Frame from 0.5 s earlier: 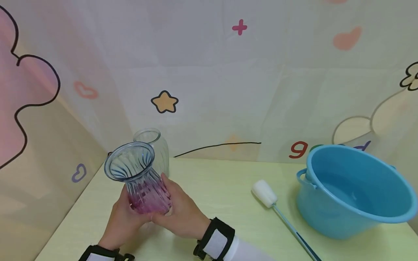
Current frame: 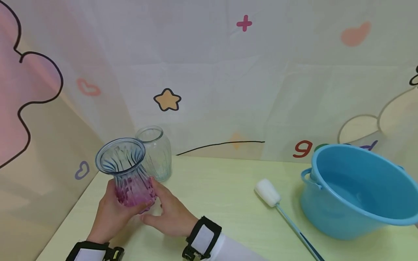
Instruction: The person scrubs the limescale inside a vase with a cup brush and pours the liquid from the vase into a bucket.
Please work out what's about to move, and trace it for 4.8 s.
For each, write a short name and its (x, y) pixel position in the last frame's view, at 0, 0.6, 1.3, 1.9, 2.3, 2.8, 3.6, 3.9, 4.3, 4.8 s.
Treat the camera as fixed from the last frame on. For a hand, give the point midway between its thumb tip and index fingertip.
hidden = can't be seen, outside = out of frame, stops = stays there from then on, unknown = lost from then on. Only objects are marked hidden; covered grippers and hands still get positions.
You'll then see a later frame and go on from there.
blue and purple glass vase: (129, 176) (123, 178) (121, 179) (118, 176) stops
left hand: (144, 184) (139, 185) (137, 184) (132, 182) (127, 183) (146, 196) (146, 163) (149, 157) (146, 155) (146, 151)
right hand: (152, 189) (147, 188) (147, 188) (149, 190) (162, 181) (180, 162) (185, 152) (183, 150) (179, 146) (174, 145)

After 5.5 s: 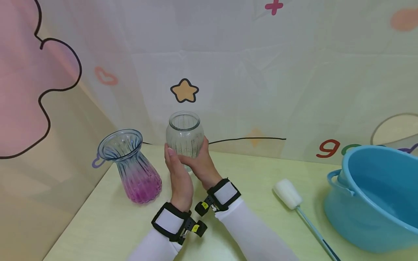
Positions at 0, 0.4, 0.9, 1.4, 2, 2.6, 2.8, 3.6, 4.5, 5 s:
clear ribbed glass vase: (185, 138) (199, 140) (212, 146) (233, 162) (253, 199) (264, 216) (265, 220) stops
left hand: (174, 144) (185, 147) (196, 147) (216, 152) (250, 190) (263, 213) (263, 214) (263, 217) (263, 220) (263, 221)
right hand: (191, 142) (202, 142) (214, 146) (235, 161) (252, 194) (264, 210) (264, 213) (263, 217) stops

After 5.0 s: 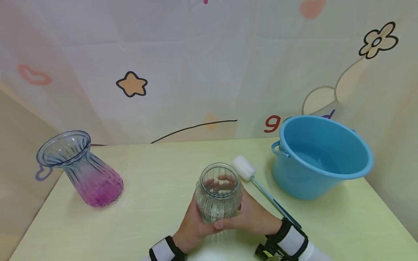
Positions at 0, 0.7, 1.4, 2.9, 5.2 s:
cup brush with white sponge head and blue handle: (262, 189) (262, 189) (262, 188) (269, 182) hidden
right hand: (219, 192) (255, 194) (276, 206) (286, 188) unknown

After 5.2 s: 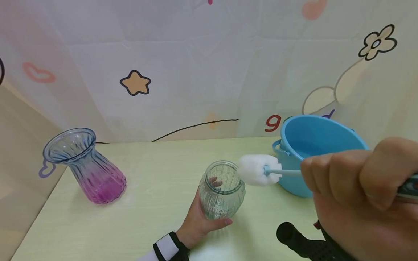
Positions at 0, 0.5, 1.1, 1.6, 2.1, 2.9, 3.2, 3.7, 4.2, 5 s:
cup brush with white sponge head and blue handle: hidden hidden (230, 175) (233, 176) (232, 176) (234, 175) (234, 175) (236, 175) (231, 177) (224, 185)

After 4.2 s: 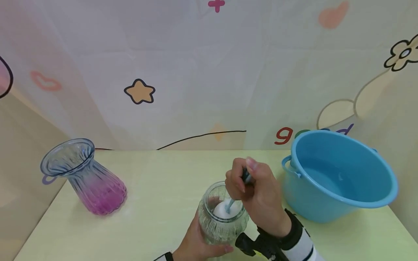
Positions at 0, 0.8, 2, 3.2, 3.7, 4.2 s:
cup brush with white sponge head and blue handle: (231, 202) (224, 210) (224, 215) (234, 204) (238, 202) (237, 202)
right hand: (248, 173) (230, 187) (226, 196) (270, 187) (289, 193) (282, 189)

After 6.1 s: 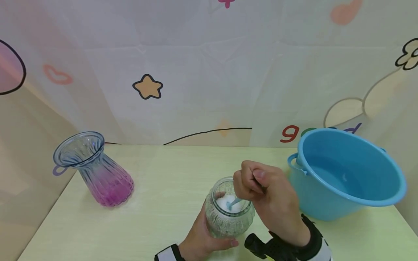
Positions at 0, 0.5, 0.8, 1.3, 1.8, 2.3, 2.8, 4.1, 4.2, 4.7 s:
cup brush with white sponge head and blue handle: (236, 201) (235, 199) (232, 200) (229, 206) (229, 206) (232, 200) (240, 194) (234, 199) (233, 200) (226, 203)
right hand: (257, 179) (253, 172) (243, 174) (230, 184) (223, 184) (235, 176) (263, 166) (250, 171) (247, 171) (231, 181)

